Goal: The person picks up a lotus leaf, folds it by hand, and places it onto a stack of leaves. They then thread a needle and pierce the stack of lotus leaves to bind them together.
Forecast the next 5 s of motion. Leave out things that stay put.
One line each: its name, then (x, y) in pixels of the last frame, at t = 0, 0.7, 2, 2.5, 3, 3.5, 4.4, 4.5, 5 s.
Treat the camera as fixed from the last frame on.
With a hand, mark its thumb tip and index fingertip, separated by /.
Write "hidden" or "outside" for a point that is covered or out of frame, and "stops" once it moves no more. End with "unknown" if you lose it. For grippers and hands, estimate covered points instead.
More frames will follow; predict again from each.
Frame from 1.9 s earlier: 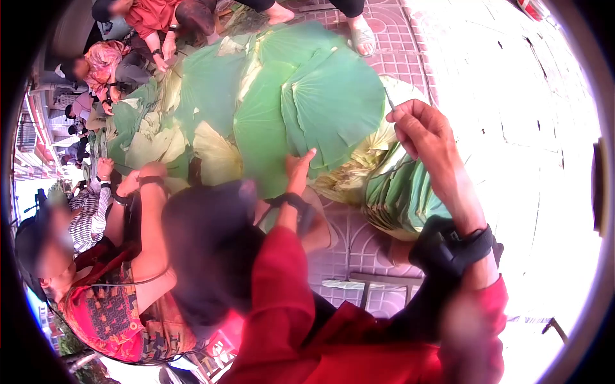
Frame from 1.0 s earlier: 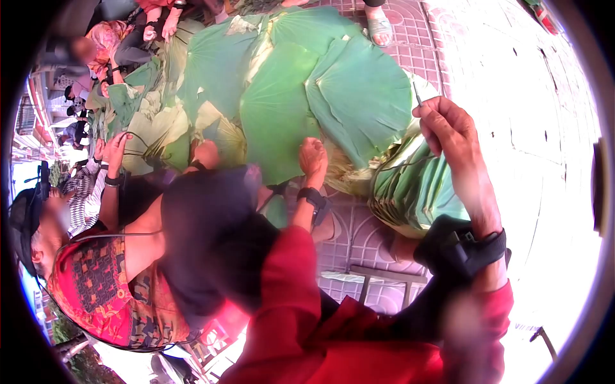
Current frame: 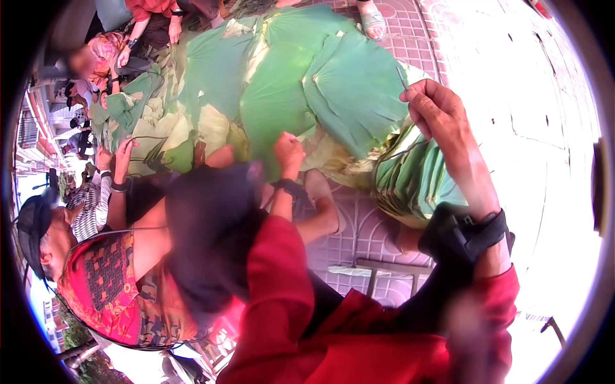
small thin metal blade: (404, 83) (405, 76) (414, 81) (418, 104) (372, 140) hidden hidden hidden hidden
left hand: (296, 140)/(296, 139) (295, 169)/(294, 164) (359, 133)/(356, 128) (356, 240)/(357, 212) (384, 177)/(368, 152) (360, 139)/(368, 123) (362, 132)/(378, 125) (364, 133)/(379, 129) (360, 129)/(369, 125)
right hand: (416, 97)/(408, 103) (419, 92)/(408, 99) (425, 94)/(419, 102) (434, 109)/(424, 113) (385, 133)/(378, 137) (350, 146)/(341, 144) (360, 144)/(351, 135) (360, 146)/(354, 133) (347, 143)/(344, 135)

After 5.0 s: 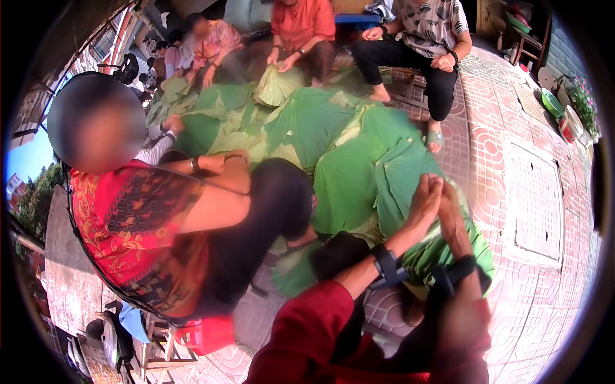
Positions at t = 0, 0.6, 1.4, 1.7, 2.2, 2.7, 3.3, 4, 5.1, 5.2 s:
left hand: (438, 178)/(438, 182) (442, 181)/(439, 181) (442, 182)/(440, 181) (443, 183)/(440, 185) (445, 183)/(442, 185) (445, 182)/(446, 178) (443, 173)/(446, 173) (439, 178)/(442, 181) (454, 207)/(456, 213) (456, 202)/(458, 207)
right hand: (430, 184)/(426, 183) (434, 189)/(430, 181) (434, 186)/(428, 184) (435, 186)/(429, 186) (437, 185)/(430, 184) (444, 184)/(437, 181) (441, 182)/(436, 186) (431, 204)/(427, 210) (451, 225)/(448, 227) (449, 222)/(445, 226)

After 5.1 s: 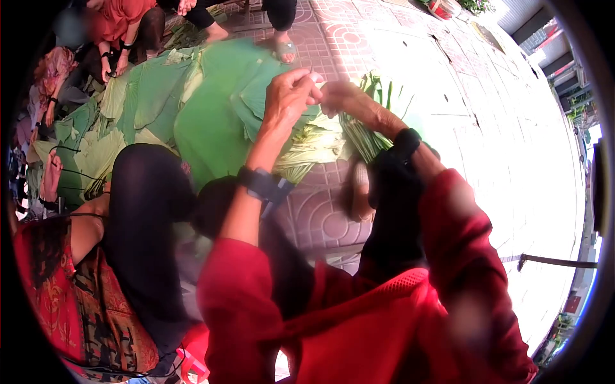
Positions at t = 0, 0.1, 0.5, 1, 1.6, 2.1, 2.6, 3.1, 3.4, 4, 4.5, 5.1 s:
left hand: (314, 76)/(321, 83) (314, 69)/(320, 76) (304, 60)/(307, 65) (301, 60)/(302, 65) (298, 61)/(301, 67) (305, 67)/(308, 70) (309, 68)/(313, 71) (310, 74)/(315, 75) stops
right hand: (322, 98)/(321, 104) (319, 97)/(316, 104) (305, 84)/(302, 93) (296, 83)/(293, 94) (295, 86)/(293, 95) (313, 80)/(310, 86) (308, 74)/(302, 79) (312, 77)/(305, 82) (311, 78)/(307, 83) (309, 80)/(304, 84) (308, 84)/(303, 86) (307, 85)/(304, 86)

